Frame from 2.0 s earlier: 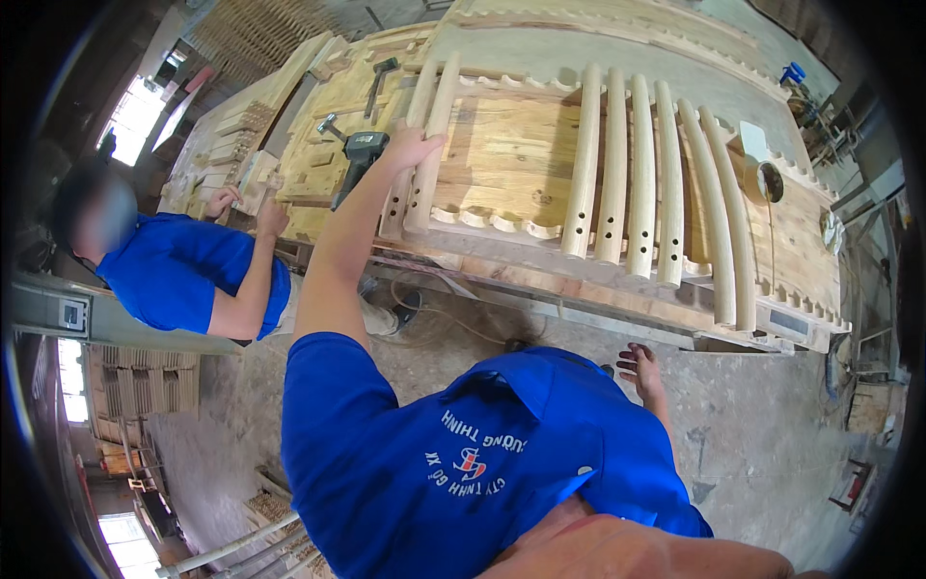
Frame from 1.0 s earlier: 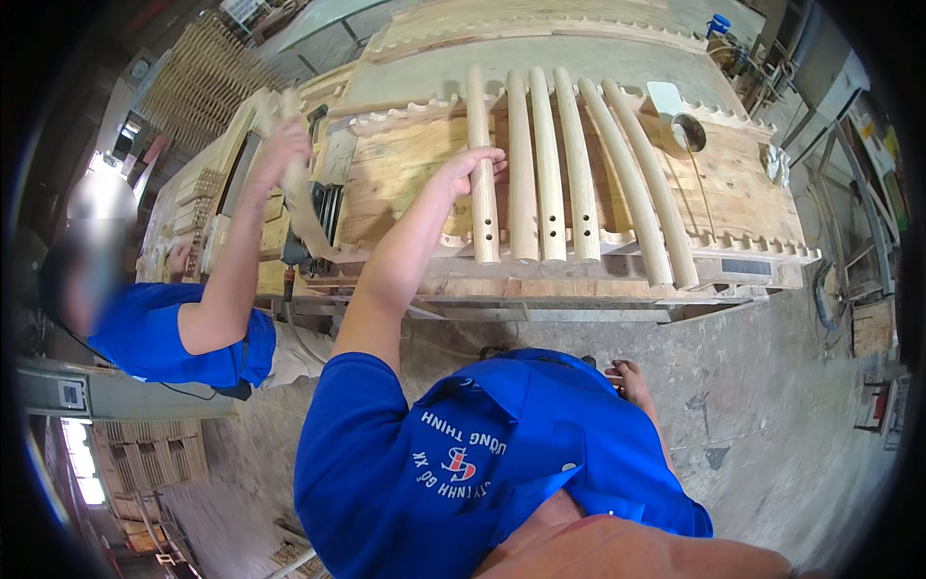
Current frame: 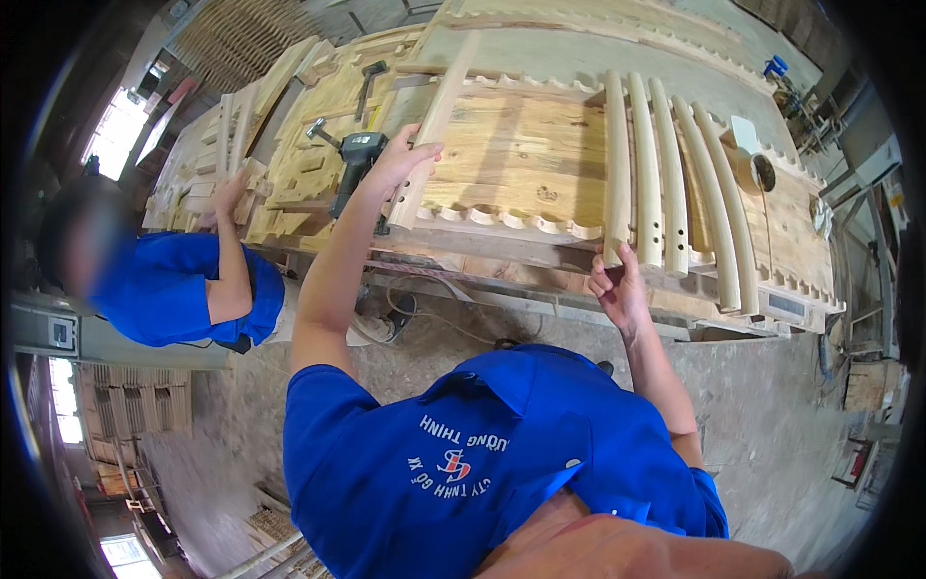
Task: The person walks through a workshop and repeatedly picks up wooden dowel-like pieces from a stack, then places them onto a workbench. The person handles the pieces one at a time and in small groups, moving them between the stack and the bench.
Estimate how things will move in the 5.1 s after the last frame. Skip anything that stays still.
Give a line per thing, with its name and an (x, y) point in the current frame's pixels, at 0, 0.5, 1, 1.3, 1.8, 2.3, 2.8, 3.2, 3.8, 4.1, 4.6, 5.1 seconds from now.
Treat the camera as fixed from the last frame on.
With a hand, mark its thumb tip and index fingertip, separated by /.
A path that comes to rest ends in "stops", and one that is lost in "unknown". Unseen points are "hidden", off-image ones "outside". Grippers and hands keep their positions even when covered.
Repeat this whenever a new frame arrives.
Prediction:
curved wooden dowel with holes: (434, 127) (419, 140) stops
curved wooden dowel with holes: (618, 166) (505, 144) (437, 151) (427, 154) (450, 126) stops
curved wooden dowel with holes: (647, 168) (647, 168) (647, 168) (647, 168) (647, 168) (642, 168) (464, 130) (466, 149) (459, 146) (470, 135) stops
curved wooden dowel with holes: (671, 174) (671, 174) (671, 174) (671, 174) (671, 174) (670, 172) (529, 146) (494, 153) stops
curved wooden dowel with holes: (712, 197) (712, 197) (712, 197) (712, 197) (712, 197) (712, 197) (712, 197) (712, 197) (712, 197) (712, 197) (689, 197) (500, 132)
curved wooden dowel with holes: (734, 203) (734, 203) (734, 203) (734, 203) (734, 203) (734, 203) (734, 203) (734, 203) (734, 203) (736, 208) (725, 201) (579, 146)
left hand: (440, 145)/(431, 133) (427, 155)/(421, 147) (380, 185)/(378, 177) (394, 229)/(414, 244) (500, 264)/(505, 279) (666, 182)/(629, 134) (477, 142)/(461, 105) (474, 159)/(460, 137) (477, 145)/(457, 123) (619, 168)/(601, 146) (700, 180)/(698, 186) (538, 110)/(512, 95)
right hand: (624, 244)/(600, 249) (510, 224)/(496, 237) (424, 230)/(424, 242) (427, 222)/(418, 236) (549, 286)/(534, 285) (665, 196)/(681, 172) (518, 164)/(540, 120) (479, 175)/(496, 141) (511, 179)/(525, 148) (727, 177)/(730, 170) (734, 192)/(724, 190) (589, 133)/(592, 116)

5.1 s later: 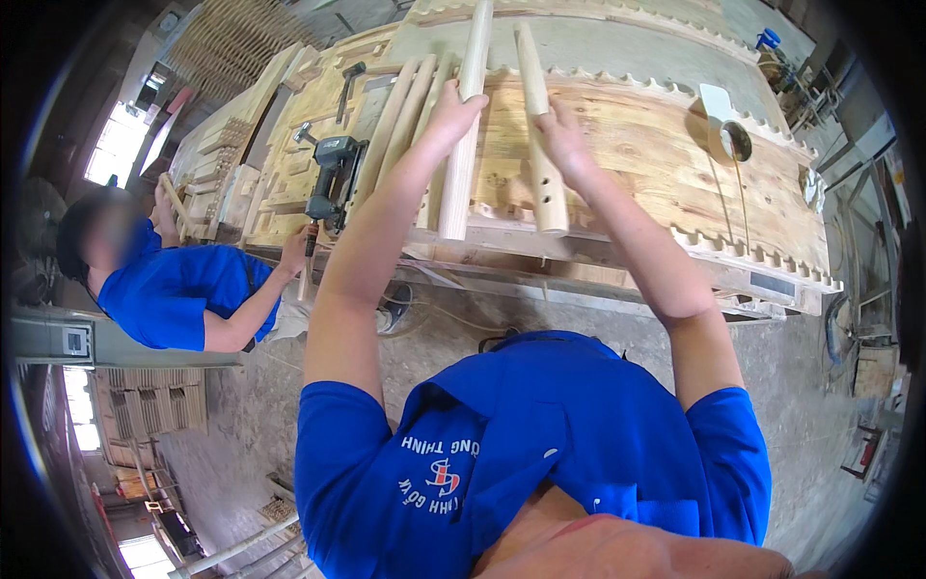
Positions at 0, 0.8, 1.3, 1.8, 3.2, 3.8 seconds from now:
curved wooden dowel with holes: (433, 195) (433, 195) (433, 195) (433, 195) (465, 142) (460, 131)
curved wooden dowel with holes: (466, 119) (488, 136) (503, 141) (502, 139) (488, 137) (488, 137)
curved wooden dowel with holes: (540, 127) (515, 132) (531, 137) (530, 139) (525, 147) (515, 135)
left hand: (501, 95)/(480, 82) (507, 119)/(507, 92) (516, 128)/(517, 94) (512, 128)/(511, 90) (442, 214)/(462, 240) (512, 282)/(518, 297)
right hand: (546, 114)/(556, 97) (519, 132)/(528, 119) (525, 133)/(533, 125) (520, 134)/(527, 137) (526, 142)/(538, 130) (609, 159)/(612, 146)

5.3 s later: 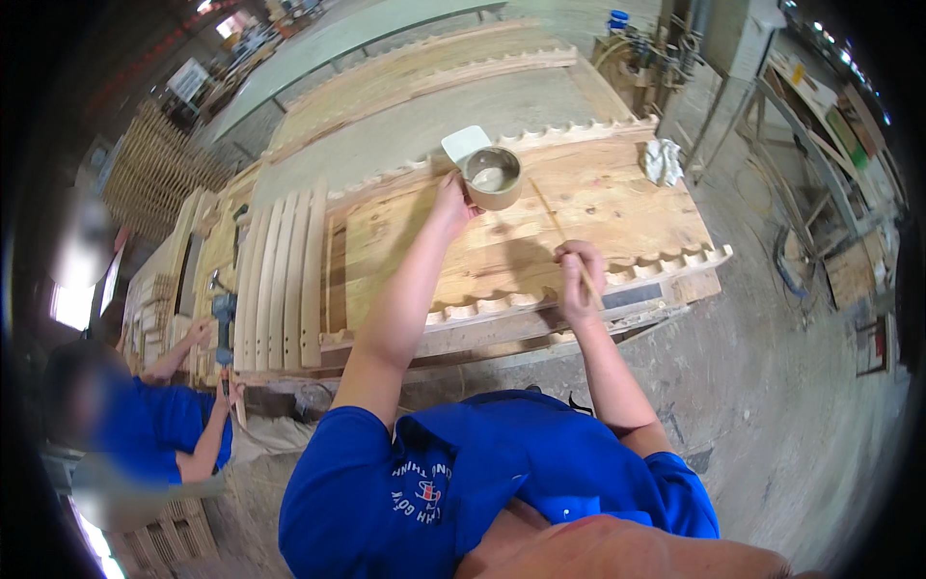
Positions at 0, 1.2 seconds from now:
glue cup with white flap: (492, 177) (291, 349)
thin wooden glue stick: (566, 242) (358, 329)
left hand: (456, 172)/(472, 169) (285, 306)/(302, 285)
right hand: (565, 254)/(562, 248) (371, 321)/(369, 317)

